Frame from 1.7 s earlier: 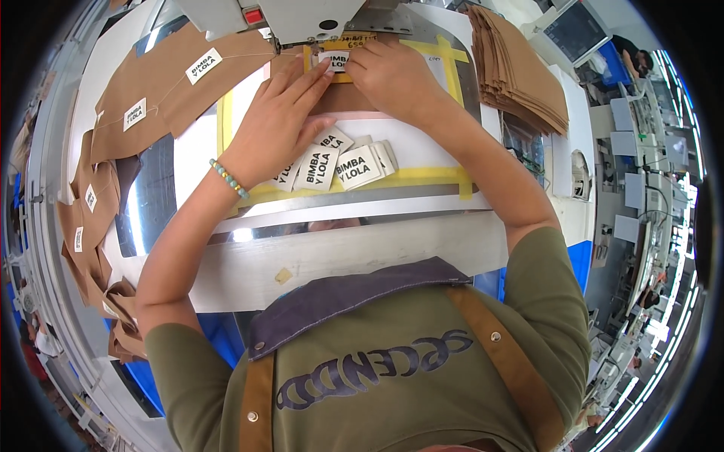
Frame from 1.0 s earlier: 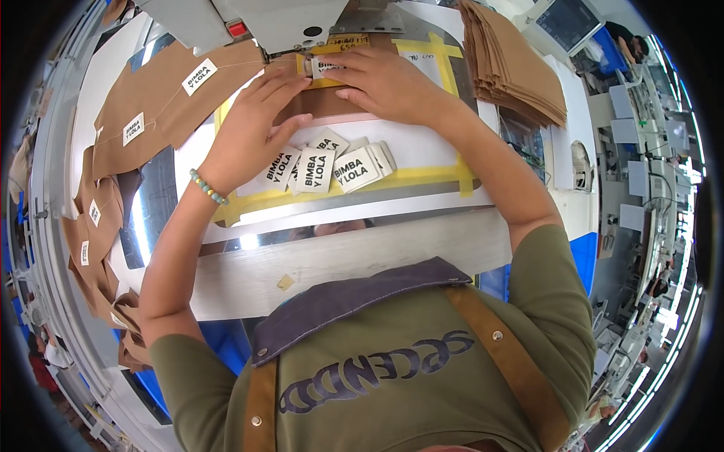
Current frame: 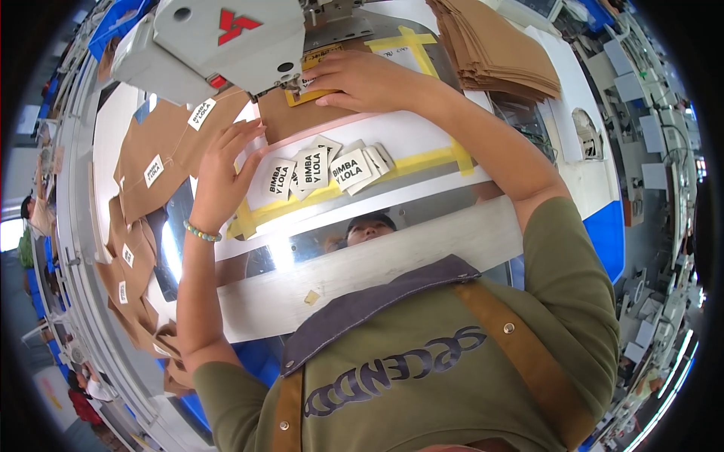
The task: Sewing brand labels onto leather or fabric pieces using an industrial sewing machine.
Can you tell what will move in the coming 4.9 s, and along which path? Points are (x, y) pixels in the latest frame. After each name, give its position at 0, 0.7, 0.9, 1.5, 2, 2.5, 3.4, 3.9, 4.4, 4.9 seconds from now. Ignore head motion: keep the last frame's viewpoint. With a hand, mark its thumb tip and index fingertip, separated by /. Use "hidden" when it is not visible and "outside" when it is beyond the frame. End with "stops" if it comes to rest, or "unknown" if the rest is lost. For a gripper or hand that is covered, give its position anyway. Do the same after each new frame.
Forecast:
brown fabric piece: (308, 104) (308, 104) (308, 104) (308, 104) (308, 104) (308, 104) (302, 116) (258, 131) (231, 146) (212, 144)
white brand label: (315, 79) (311, 78) (311, 78) (296, 96) (295, 99) (286, 87) (318, 89) (257, 121) (220, 138) (204, 139)
brown fabric piece with white label: (204, 119) (204, 119) (204, 119) (204, 119) (204, 119) (204, 119) (204, 119) (204, 119) (171, 145) (151, 170)
left hand: (259, 152)/(263, 128) (268, 137)/(264, 105) (279, 131)/(276, 98) (291, 127)/(299, 103) (291, 126)/(298, 104) (268, 117)/(265, 100) (284, 133)/(277, 99) (232, 161)/(224, 160) (170, 165)/(159, 147) (166, 175)/(150, 167)
right hand: (320, 103)/(313, 88) (401, 44)/(394, 28) (404, 44)/(397, 28) (408, 43)/(402, 25) (410, 43)/(403, 30) (401, 53)/(393, 43) (378, 114)/(372, 94) (407, 106)/(406, 100) (437, 108)/(436, 99) (502, 61)/(498, 49)

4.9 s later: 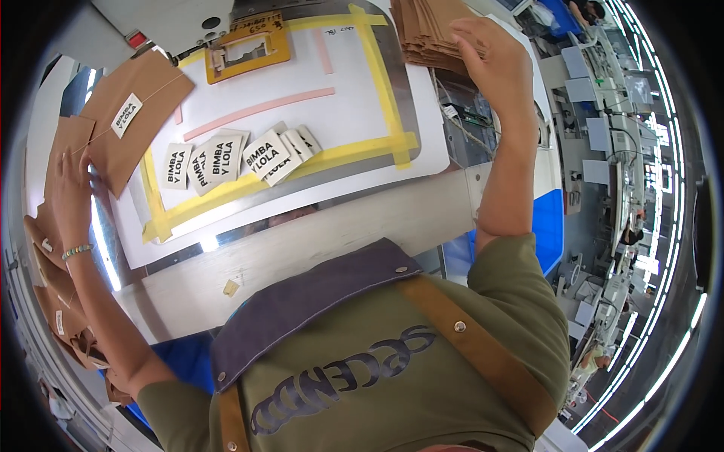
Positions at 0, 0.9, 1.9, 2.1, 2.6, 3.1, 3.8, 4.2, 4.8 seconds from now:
brown fabric piece: (134, 120) (110, 119) stops
brown fabric piece: (436, 25) (442, 12) (282, 67) (243, 81) (253, 69) (243, 74) (235, 80) stops
white brand label: (127, 114) (106, 111) stops
brown fabric piece with white label: (70, 153) (66, 174) stops
left hand: (86, 157)/(73, 149) (168, 120)/(170, 93) (210, 127)/(220, 114) (185, 139)/(194, 122) (183, 123)/(195, 99) (184, 153)/(192, 119) (192, 155)/(193, 118) (190, 152)/(191, 115) (220, 150)/(226, 111)
right hand: (455, 38)/(453, 26) (419, 16)/(417, 7) (345, 81)/(332, 72) (322, 92)/(320, 73) (314, 85)/(312, 41) (338, 117)/(322, 74) (340, 118)/(320, 83) (323, 125)/(300, 106) (275, 69)/(275, 57)

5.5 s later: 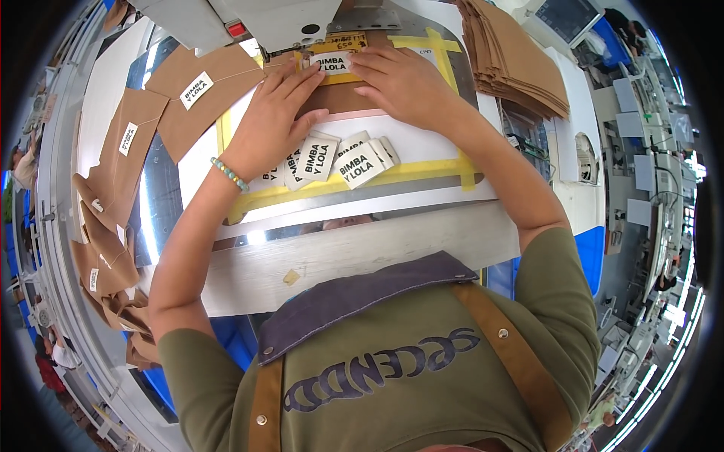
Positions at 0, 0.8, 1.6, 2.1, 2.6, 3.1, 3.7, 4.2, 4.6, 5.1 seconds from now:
white brand label: (331, 63) (329, 66) (322, 52) (327, 51) (299, 66) (295, 68) (295, 63) (291, 58) (291, 58) (326, 65)
left hand: (316, 112)/(321, 72) (338, 177)/(364, 113) (357, 266)/(398, 260) (265, 109)/(278, 75) (283, 101)/(294, 72) (288, 101)/(301, 74) (287, 89)/(301, 66) (259, 96)/(253, 68) (246, 99)/(246, 75) (270, 100)/(272, 98)
right hand: (359, 91)/(354, 69) (338, 96)/(326, 76) (329, 78)/(319, 59) (420, 45)/(411, 27) (430, 39)/(424, 27) (430, 41)/(422, 31) (428, 43)/(419, 34) (374, 90)/(358, 70) (372, 91)/(357, 70) (377, 102)/(374, 98)

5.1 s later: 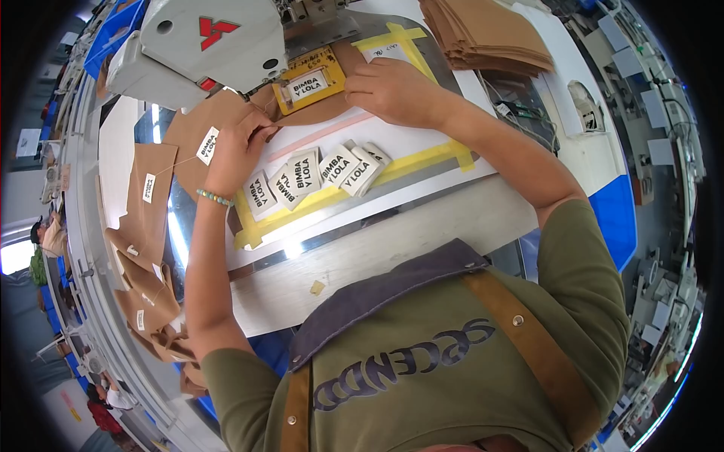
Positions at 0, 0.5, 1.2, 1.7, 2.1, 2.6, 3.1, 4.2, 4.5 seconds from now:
brown fabric piece: (310, 104) (206, 137) (203, 144) stops
brown fabric piece: hidden hidden (474, 18) (487, 5) (403, 44) (332, 86) (301, 105) (298, 111) (298, 111)
white brand label: (307, 86) (196, 146) (193, 139) stops
left hand: (267, 130)/(269, 127) (172, 188)/(170, 185) (305, 189)/(300, 146) (337, 168)/(337, 123) (345, 127)/(354, 89) (290, 139)/(297, 127) (274, 176)/(266, 146) (284, 173)/(275, 140) (282, 177)/(276, 146)
right hand: (363, 106)/(358, 104) (389, 88)/(386, 79) (482, 44)/(486, 38) (481, 3)/(481, 1) (368, 122)/(364, 117) (412, 95)/(401, 86) (397, 125)/(379, 98) (402, 130)/(379, 98) (400, 132)/(380, 99)

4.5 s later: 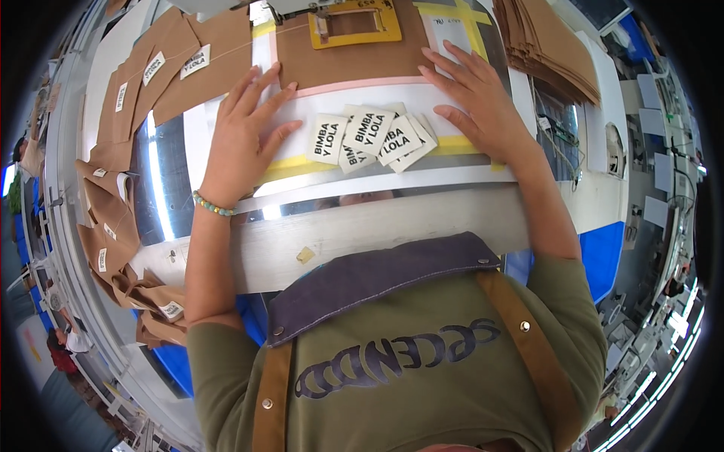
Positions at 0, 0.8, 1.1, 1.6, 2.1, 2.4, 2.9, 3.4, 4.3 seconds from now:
white brand label: hidden (374, 100) (362, 24) (353, 37) (349, 29) (345, 28) (347, 31) (343, 22) (348, 15)
left hand: (290, 123)/(292, 86) (307, 136)/(313, 93) (318, 119)/(329, 74) unknown
right hand: (436, 109)/(424, 68) (391, 113)/(375, 104) (386, 31)/(386, 20) (372, 65)/(361, 45) (370, 65)/(372, 33) (354, 69)/(348, 41) (351, 62)/(347, 46) (348, 54)/(346, 32) (461, 3)/outside

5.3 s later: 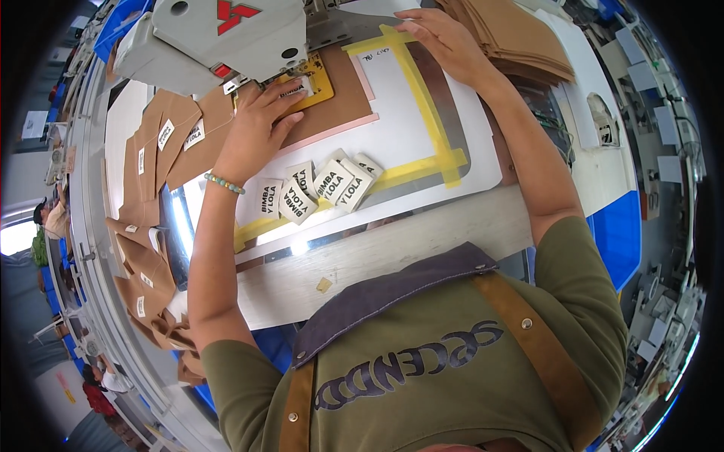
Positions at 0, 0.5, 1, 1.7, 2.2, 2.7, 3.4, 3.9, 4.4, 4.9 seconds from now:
brown fabric piece: (317, 106) (317, 106) (317, 106) (324, 101) (248, 117) (220, 131) stops
brown fabric piece: hidden hidden hidden hidden hidden (497, 31) (498, 24) (467, 13) (381, 71) (318, 98)
white brand label: (296, 89) (291, 80) (289, 77) (322, 79) (239, 113) (212, 125) stops
left hand: (291, 115)/(301, 94) (289, 103)/(297, 82) (257, 133)/(249, 101) (276, 113)/(282, 103) (206, 161)/(212, 149) (194, 172)/(202, 145) (356, 179)/(360, 131) (333, 151)/(342, 111) (333, 122)/(340, 110) (275, 144)/(279, 121)
right hand: (410, 28)/(401, 25) (401, 42)/(392, 34) (371, 92)/(361, 78) (369, 120)/(370, 101) (366, 124)/(366, 117) (507, 52)/(508, 47) (506, 44)/(506, 33) (437, 40)/(434, 32) (397, 113)/(386, 93) (394, 124)/(377, 89)

